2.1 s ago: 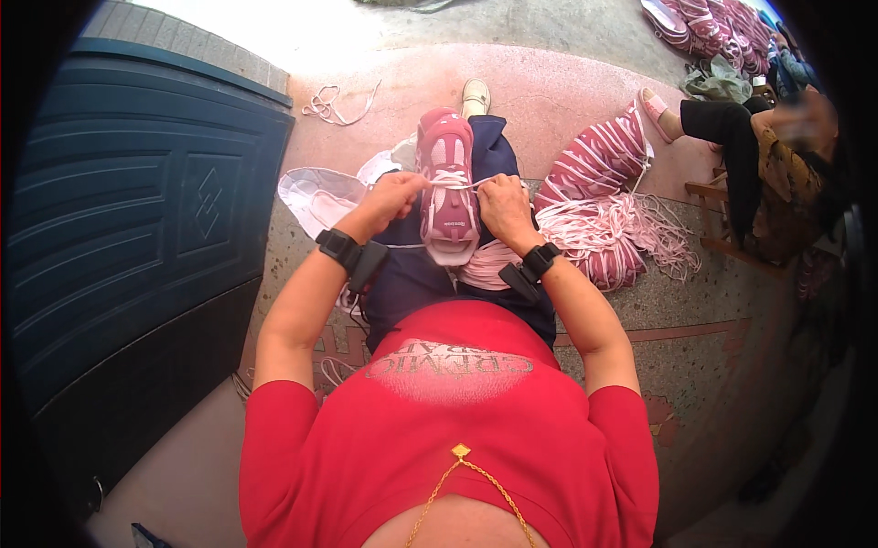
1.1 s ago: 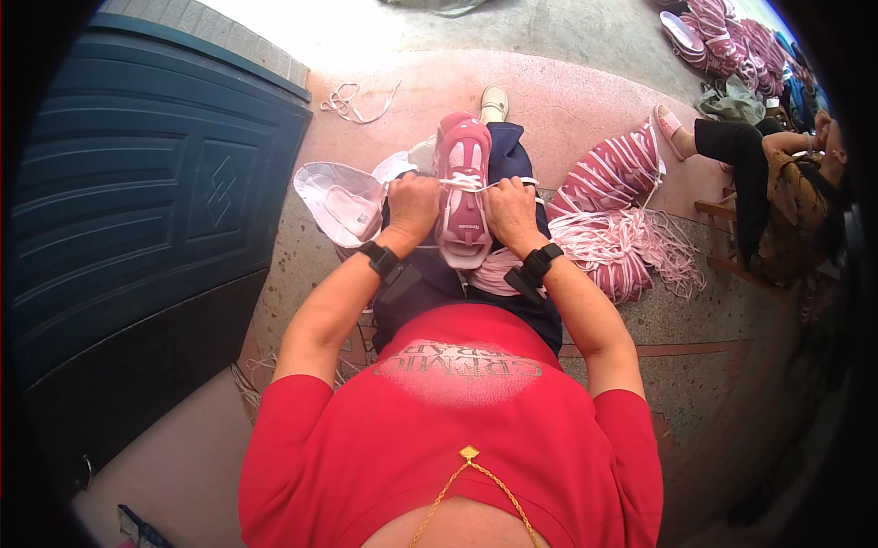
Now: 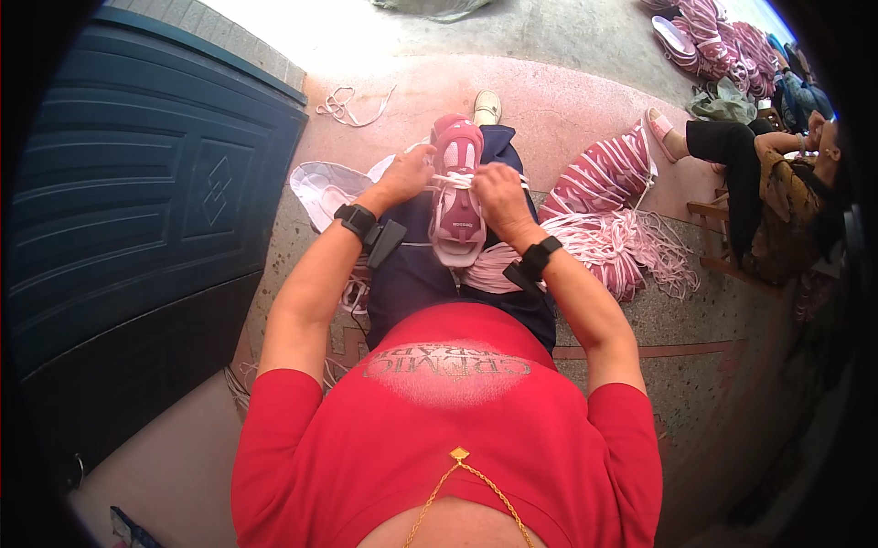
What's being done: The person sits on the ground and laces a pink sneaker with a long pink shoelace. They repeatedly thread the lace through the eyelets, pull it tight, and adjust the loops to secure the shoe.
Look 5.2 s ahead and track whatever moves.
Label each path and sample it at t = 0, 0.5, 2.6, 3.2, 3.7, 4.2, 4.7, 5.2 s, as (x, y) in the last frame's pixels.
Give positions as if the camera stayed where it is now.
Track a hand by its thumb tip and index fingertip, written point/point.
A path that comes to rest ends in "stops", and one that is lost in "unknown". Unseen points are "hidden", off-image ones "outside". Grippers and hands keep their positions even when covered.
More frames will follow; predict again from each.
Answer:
left hand: (430, 172)/(432, 155) (428, 176)/(435, 163) (406, 165)/(408, 177) (424, 192)/(423, 194) (436, 190)/(426, 193) (429, 198)/(430, 194) (438, 170)/(440, 170) (451, 197)/(449, 193)

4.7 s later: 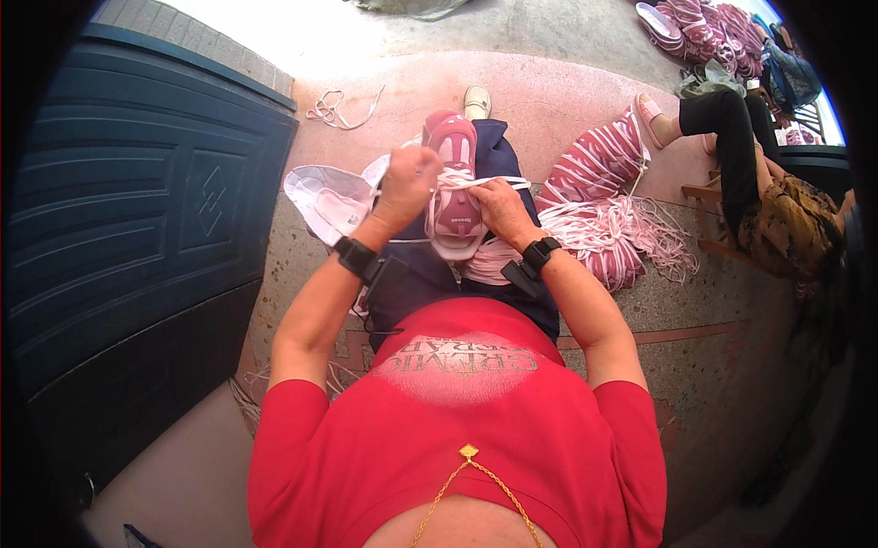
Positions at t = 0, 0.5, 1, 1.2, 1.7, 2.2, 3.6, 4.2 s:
left hand: (435, 167)/(437, 167) (449, 194)/(447, 189) (443, 193)/(437, 193) (445, 192)/(436, 195) (454, 197)/(448, 188) (453, 207)/(451, 202) (453, 218)/(448, 214) (444, 213)/(450, 208)
right hand: (477, 199)/(474, 196) (479, 181)/(478, 178) (496, 155)/(504, 152) (473, 193)/(481, 182) (464, 198)/(461, 184) (487, 176)/(486, 182) (467, 196)/(466, 188) (463, 194)/(461, 184)

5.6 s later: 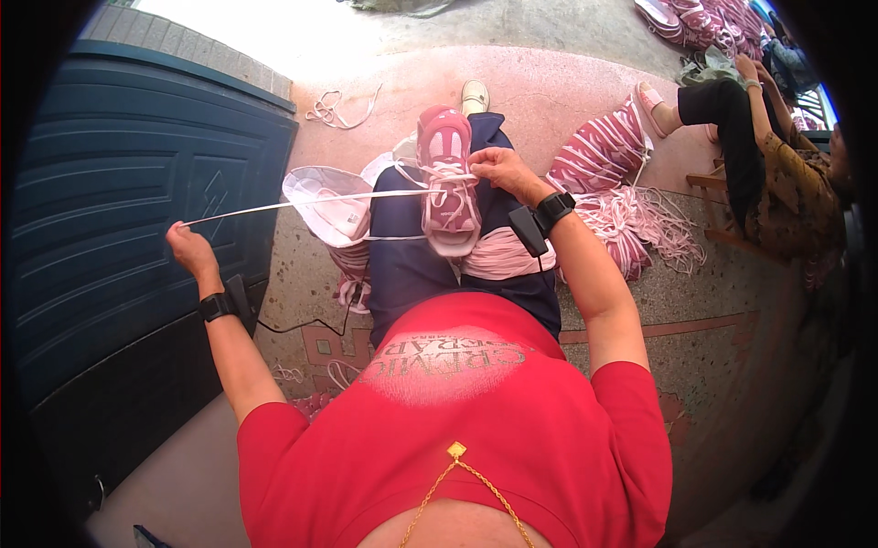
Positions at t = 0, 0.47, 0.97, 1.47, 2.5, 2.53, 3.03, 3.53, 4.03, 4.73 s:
left hand: (178, 228)/(178, 222) (340, 147)/(338, 139) (445, 181)/(443, 167) (406, 152)/(410, 147) (192, 120)/(202, 118) (198, 123)/(207, 123) (425, 202)/(421, 201) (427, 198)/(422, 201) (439, 205)/(425, 199) (428, 208)/(426, 199)
right hand: (474, 166)/(469, 162) (458, 200)/(473, 205) (457, 207)/(470, 207) (461, 201)/(467, 198) (707, 234)/(698, 226) (701, 230)/(694, 222) (494, 211)/(493, 216) (487, 199)/(490, 200) stops

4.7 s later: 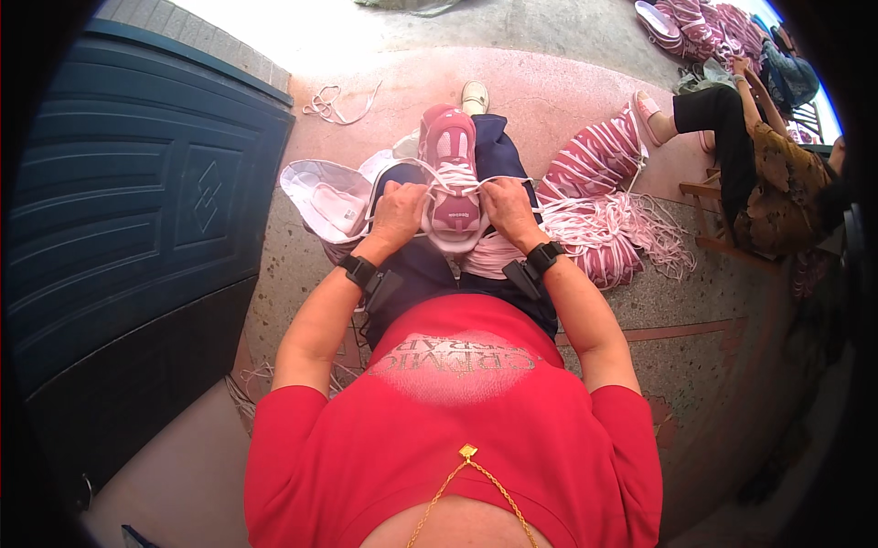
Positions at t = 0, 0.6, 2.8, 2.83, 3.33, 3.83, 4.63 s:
pink shoelace: (454, 178) (484, 174) (431, 174) (444, 170) (517, 135) (456, 171) (453, 171)
left hand: (427, 201)/(425, 192) (471, 181)/(466, 177) (398, 149)/(402, 166) (396, 149)/(400, 166) (497, 199)/(502, 197) (329, 117)/(330, 124) (416, 192)/(415, 197)
right hand: (485, 192)/(485, 190) (480, 195)/(479, 191) (464, 163)/(476, 174) (480, 135)/(502, 154) (694, 23)/(694, 51) (529, 171)/(526, 175) (479, 192)/(483, 192)

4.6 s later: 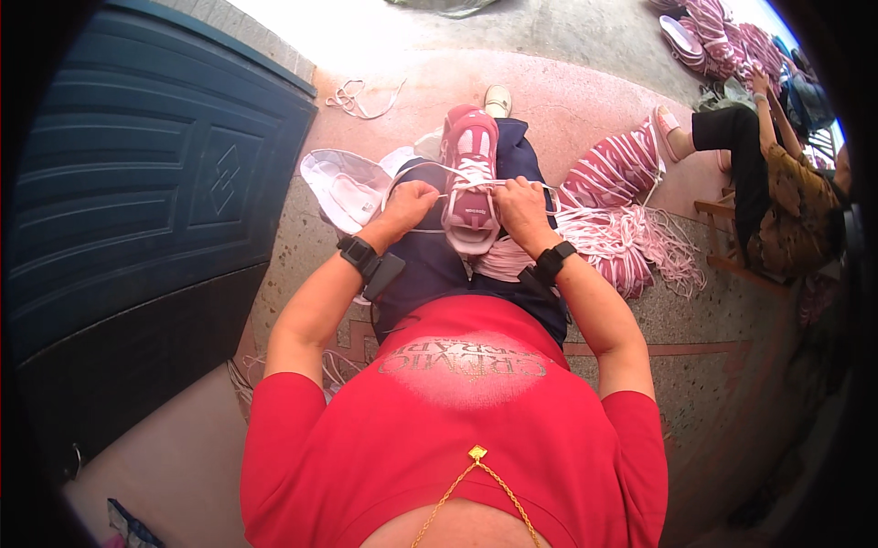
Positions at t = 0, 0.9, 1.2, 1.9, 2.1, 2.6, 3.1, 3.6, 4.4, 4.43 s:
pink shoelace: (473, 175) (475, 177) (479, 177) (487, 176) (524, 184) (481, 180) (471, 176) (473, 174) (476, 180) (477, 180)
left hand: (436, 194)/(434, 198) (446, 196)/(442, 192) (472, 192)/(462, 184) (494, 170)/(489, 164) (502, 190)/(502, 187) (463, 193)/(460, 191) (401, 189)/(401, 182) (448, 182)/(446, 176) (353, 71)/(366, 75) (354, 76)/(366, 82)
right hand: (498, 198)/(502, 198) (507, 201)/(510, 197) (505, 201)/(509, 198) (495, 199)/(491, 193) (626, 135)/(638, 127) (521, 177)/(518, 181) (454, 202)/(460, 198) (610, 108)/(611, 133) (634, 125)/(629, 130) (613, 135)/(606, 137)

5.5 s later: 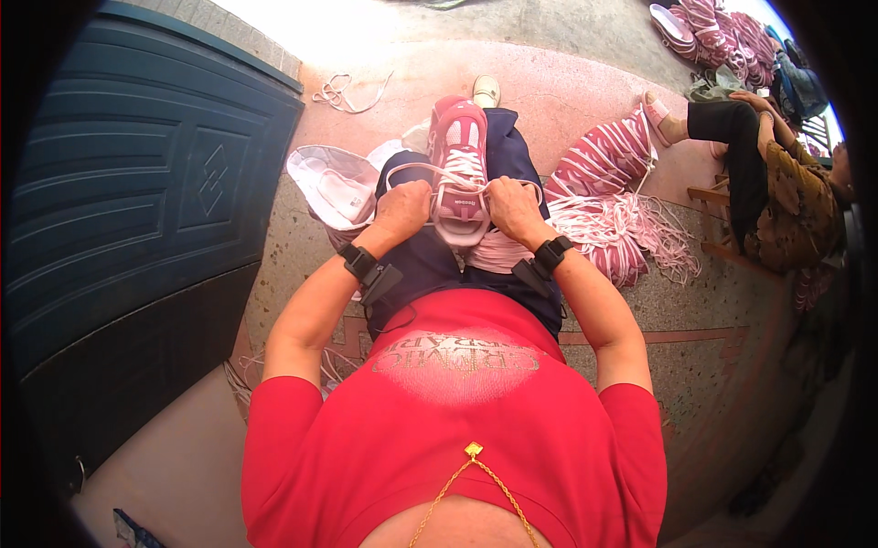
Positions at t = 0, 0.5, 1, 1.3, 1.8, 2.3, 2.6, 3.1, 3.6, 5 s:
pink sneaker upper: hidden hidden hidden hidden (331, 186) (289, 181) (273, 208) (262, 209) (284, 181) (460, 193)
pink shoelace: hidden hidden hidden hidden hidden (558, 175) (504, 96) (509, 61) (364, 205) (527, 187)
left hand: (429, 192)/(424, 195) (437, 196)/(428, 195) (433, 198)/(443, 191) (461, 133)/(457, 134) (301, 178)/(286, 175) (265, 162)/(253, 138) (313, 153)/(308, 120) (311, 168)/(303, 140) (318, 169)/(309, 140) (441, 239)/(448, 218)
right hand: (492, 195)/(494, 193) (487, 198)/(497, 196) (493, 199)/(486, 191) (474, 125)/(477, 125) (511, 231)/(514, 224) (600, 140)/(589, 121) (464, 158)/(459, 140) (538, 62)/(549, 47) (345, 213)/(356, 216) (551, 167)/(542, 174)

